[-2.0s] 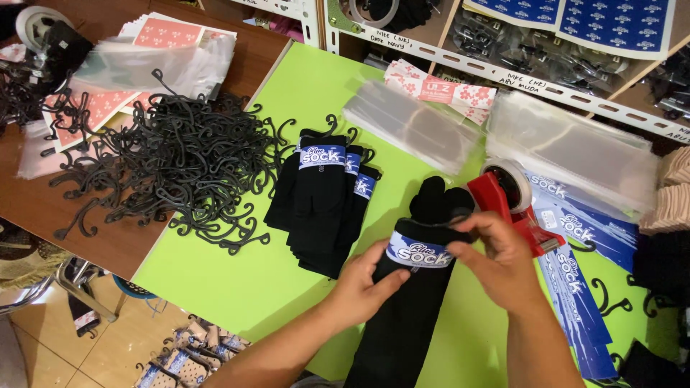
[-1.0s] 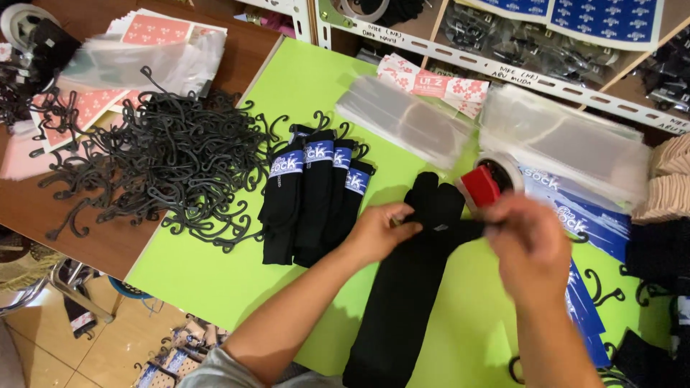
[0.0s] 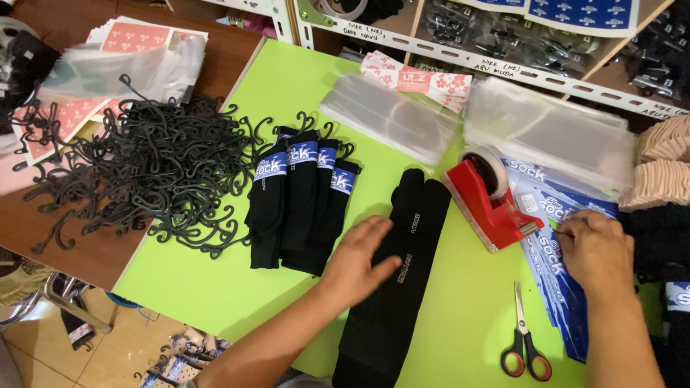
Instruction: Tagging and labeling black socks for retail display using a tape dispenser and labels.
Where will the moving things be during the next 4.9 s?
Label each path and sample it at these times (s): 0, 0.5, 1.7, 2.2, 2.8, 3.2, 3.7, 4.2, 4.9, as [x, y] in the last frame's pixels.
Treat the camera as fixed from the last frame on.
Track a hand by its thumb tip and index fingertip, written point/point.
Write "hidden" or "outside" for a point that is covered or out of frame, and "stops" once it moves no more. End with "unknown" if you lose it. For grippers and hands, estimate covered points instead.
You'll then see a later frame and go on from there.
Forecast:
black sock pair: [386, 307] [392, 295] [388, 297] [388, 296] [388, 296] [388, 296] [386, 295] [410, 265] [405, 249]
blue sock label: [555, 269] [555, 269] [539, 271] [559, 257] [595, 250] [401, 252] [403, 251] [417, 231] [399, 273]
black plastic hook: [561, 230] [588, 216] [416, 218] [416, 218] [416, 218] [416, 218] [416, 218] [428, 313] [389, 324]
left hand: [398, 259]/[390, 221] [406, 246]/[394, 231] [386, 245]/[391, 231] [369, 245]/[370, 227] [375, 270]/[376, 248] [366, 239]/[360, 208] [385, 251]/[377, 235] [376, 253]/[407, 235] [385, 281]/[391, 258]
right hand: [559, 237]/[561, 232] [611, 225]/[627, 218] [529, 259]/[552, 250] [571, 258]/[574, 253] [591, 263]/[613, 251] [443, 268]/[441, 250] [422, 260]/[435, 224] [470, 266]/[459, 276] [413, 290]/[405, 261]

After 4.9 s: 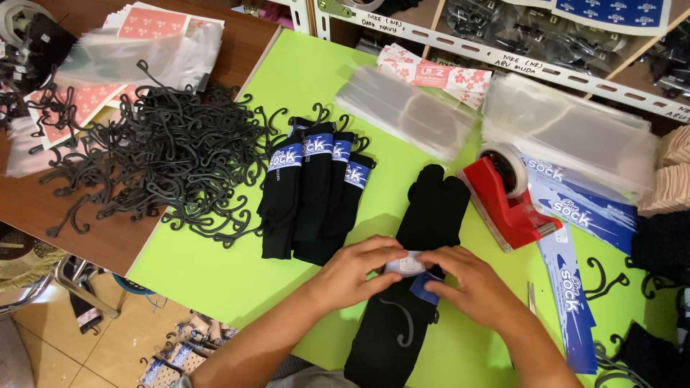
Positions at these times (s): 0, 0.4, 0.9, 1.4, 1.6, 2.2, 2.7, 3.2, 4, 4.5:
black sock pair: [423, 246] [420, 249] [419, 252] [421, 253] [421, 252] [419, 248] [418, 265] [322, 203] stops
black sock pair: [383, 350] [383, 350] [383, 350] [383, 350] [383, 350] [383, 350] [383, 350] [406, 275] [404, 283] [405, 302]
blue sock label: [414, 269] [412, 278] [415, 282] [415, 283] [416, 282] [411, 282] [414, 271] [327, 156] stops
black plastic hook: [402, 320] [401, 321] [400, 322] [399, 323] [399, 323] [403, 322] [414, 315] [335, 124] stops
left hand: [399, 277]/[406, 254] [398, 291]/[411, 260] [406, 292]/[416, 275] [403, 294]/[417, 273] [404, 295]/[416, 273] [405, 295]/[418, 274] [394, 257]/[411, 255] [305, 177]/[285, 144] [420, 236]/[419, 228] [402, 242]/[415, 237]
right hand: [425, 287]/[418, 258] [425, 288]/[424, 273] [540, 219]/[540, 213] [549, 241]/[542, 242] [548, 238]/[544, 241] [424, 287]/[428, 235] [447, 295]/[432, 278] [448, 192]/[457, 175] [482, 229]/[480, 211] [418, 359]/[409, 339]

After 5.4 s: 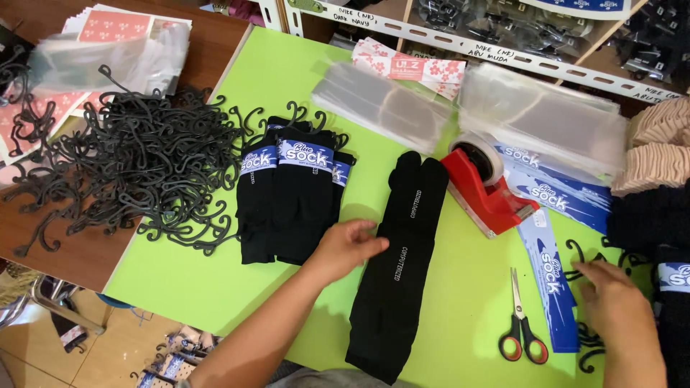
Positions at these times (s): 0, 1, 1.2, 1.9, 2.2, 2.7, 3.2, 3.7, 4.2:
black sock pair: [392, 296] [391, 299] [391, 302] [398, 295] [398, 295] [396, 290] [422, 262] [406, 246] [409, 238]
blue sock label: [550, 278] [550, 278] [550, 278] [575, 247] [412, 267] [408, 250] [426, 235] [401, 268] [405, 268]
black plastic hook: [577, 259] [416, 246] [417, 249] [417, 217] [417, 217] [417, 217] [440, 306] [401, 310] [396, 309]
left hand: [385, 243]/[378, 224] [425, 270]/[413, 254] [415, 256]/[410, 246] [379, 238]/[376, 217] [390, 260]/[393, 236] [386, 246]/[377, 237] [379, 246]/[407, 234] [386, 283]/[390, 264] [394, 282]/[403, 261]
right hand: [586, 287]/[576, 263] [424, 252]/[417, 247] [459, 252]/[438, 241] [581, 249]/[588, 242] [431, 282]/[426, 263] [424, 259]/[438, 230] [481, 258]/[467, 271] [443, 274]/[426, 267] [412, 279]/[404, 255]

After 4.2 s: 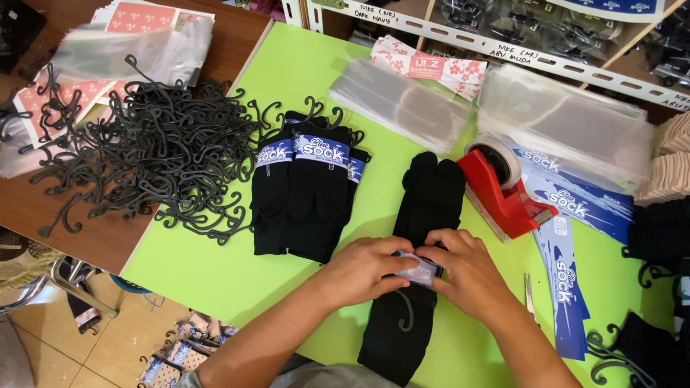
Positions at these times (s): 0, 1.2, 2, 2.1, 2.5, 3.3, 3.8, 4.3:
black sock pair: [423, 239] [422, 241] [319, 188] [315, 186] stops
black sock pair: [390, 350] [390, 350] [413, 258] [413, 256] [412, 256] [419, 259] [409, 295] [403, 307]
blue sock label: [416, 269] [415, 270] [326, 137] [322, 136] stops
black plastic hook: [405, 310] [406, 310] [344, 101] [335, 104] [328, 102] [332, 106] stops
left hand: [405, 283]/[415, 263] [402, 279]/[415, 261] [303, 157]/[299, 135] [297, 160]/[294, 141] [298, 165]/[295, 127] [421, 231]/[407, 181] [400, 238]/[411, 233] [429, 301]/[437, 259]
right hand: [422, 281]/[415, 257] [426, 273]/[429, 226] [445, 176]/[442, 154] [449, 180]/[445, 152] [451, 181]/[442, 164] [466, 165]/[463, 158] [415, 346]/[408, 334] [515, 337]/[501, 315]

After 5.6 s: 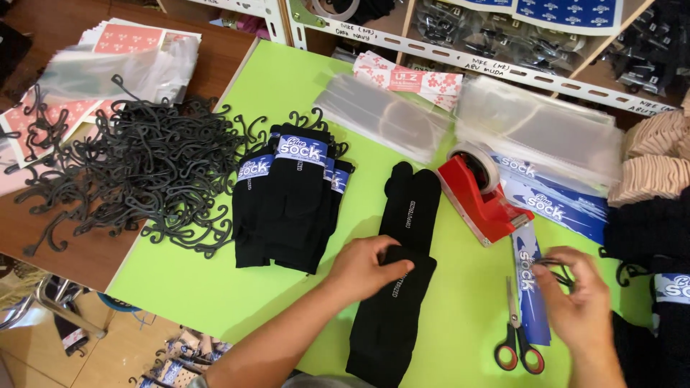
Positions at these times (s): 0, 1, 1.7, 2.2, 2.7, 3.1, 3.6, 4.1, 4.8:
black sock pair: [390, 307] [392, 307] [392, 307] [392, 307] [390, 307] [410, 262] [404, 250] stops
blue sock label: [528, 275] [529, 277] [533, 270] [396, 265] [397, 267] [404, 261] [397, 286] stops
black plastic hook: [555, 269] [413, 235] [407, 232] [407, 232] [409, 237] [416, 319] [390, 327] stops
left hand: [411, 266]/[401, 250] [396, 248]/[390, 238] [393, 293]/[389, 248] [357, 258]/[371, 250] [384, 263]/[380, 253] [379, 267]/[395, 258] [382, 300]/[392, 277] [390, 302]/[397, 277] [389, 296]/[401, 275]
right hand: [537, 268]/[545, 257] [521, 256]/[542, 247] [557, 286]/[553, 281] [429, 272]/[424, 265] [421, 272]/[423, 252] [443, 298]/[441, 287] [413, 288]/[405, 273] [412, 302]/[403, 273] [521, 247]/[515, 244]

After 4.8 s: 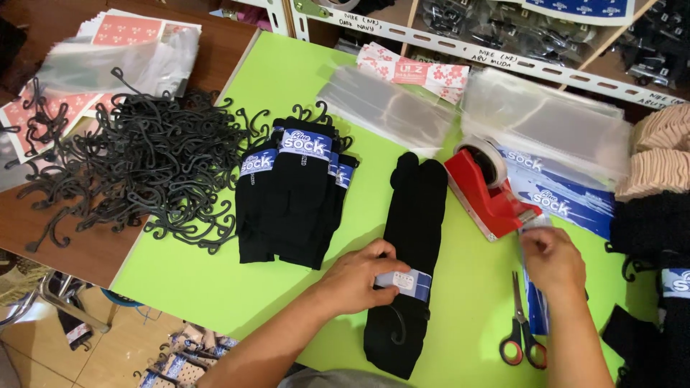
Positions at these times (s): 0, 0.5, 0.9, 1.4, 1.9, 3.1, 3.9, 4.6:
black sock pair: [410, 248] [407, 246] [428, 254] [246, 187] stops
black sock pair: [390, 356] [390, 356] [390, 356] [389, 264] [400, 246] [413, 288] [398, 283] [393, 303]
blue sock label: [406, 282] [403, 283] [399, 250] [246, 130] stops
black plastic hook: [397, 325] [399, 324] [328, 232] [237, 115] stops
black plastic hook: [568, 272] [568, 272] [568, 272] [568, 272] [568, 272] [568, 272] [568, 272] [454, 263]
left hand: [394, 291]/[406, 270] [393, 292]/[406, 268] [394, 276]/[399, 224] [364, 230]/[353, 188] [425, 300]/[425, 248] [411, 312]/[419, 287] [412, 279]/[415, 244] [436, 275]/[436, 276]
right hand: [527, 241]/[521, 238] [432, 278]/[438, 233] [470, 262]/[456, 238] [419, 175]/[417, 163] [445, 149]/[437, 143] [436, 242]/[437, 224] [579, 280]/[585, 265] [445, 273]/[439, 260]

